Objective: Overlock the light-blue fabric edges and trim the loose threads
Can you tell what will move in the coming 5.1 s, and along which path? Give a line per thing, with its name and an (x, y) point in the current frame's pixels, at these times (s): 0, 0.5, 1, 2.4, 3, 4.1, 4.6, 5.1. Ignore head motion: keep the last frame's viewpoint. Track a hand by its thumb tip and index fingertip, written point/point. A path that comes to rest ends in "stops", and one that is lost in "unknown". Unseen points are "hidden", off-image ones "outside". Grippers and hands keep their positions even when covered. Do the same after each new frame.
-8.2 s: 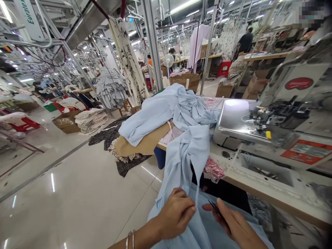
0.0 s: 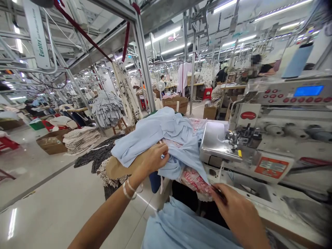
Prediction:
black thread snips: (219, 193) hidden hidden (203, 227) hidden (195, 212) (204, 218) (216, 225)
light-blue fabric piece: (184, 158) (192, 228) (197, 239) (185, 237) (199, 240) hidden hidden hidden
light-blue fabric piece: hidden (189, 157) (189, 157) (189, 157) (189, 157) (189, 157) (180, 228) (184, 238)
left hand: (167, 154)/(167, 157) outside/(173, 244) (200, 194)/(195, 207) (198, 219)/(198, 237) (204, 225)/(207, 209) (163, 195)/(170, 187) (194, 198)/(187, 203) (192, 192)/(196, 204)

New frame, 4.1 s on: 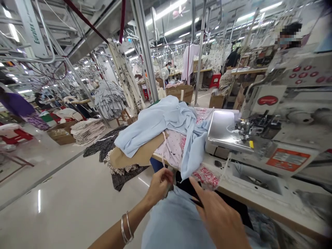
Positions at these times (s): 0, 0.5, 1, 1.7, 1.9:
black thread snips: (197, 202) (207, 208) (219, 216) (198, 203) (196, 208)
light-blue fabric piece: (193, 149) (181, 217) (185, 225) (176, 222) (177, 226)
left hand: (165, 184)/(172, 177) (197, 191)/(190, 194) (195, 183)/(199, 195) (182, 192)/(186, 205) (189, 198)/(191, 213)

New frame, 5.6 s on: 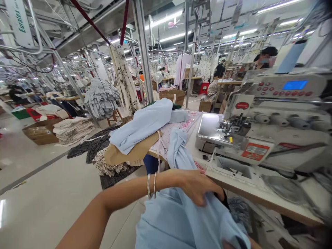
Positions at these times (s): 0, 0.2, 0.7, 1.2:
light-blue fabric piece: (202, 207) (237, 226) outside outside
left hand: (204, 204)/(218, 205) (195, 180)/(200, 186) outside/(111, 241) (176, 197)/(168, 196)

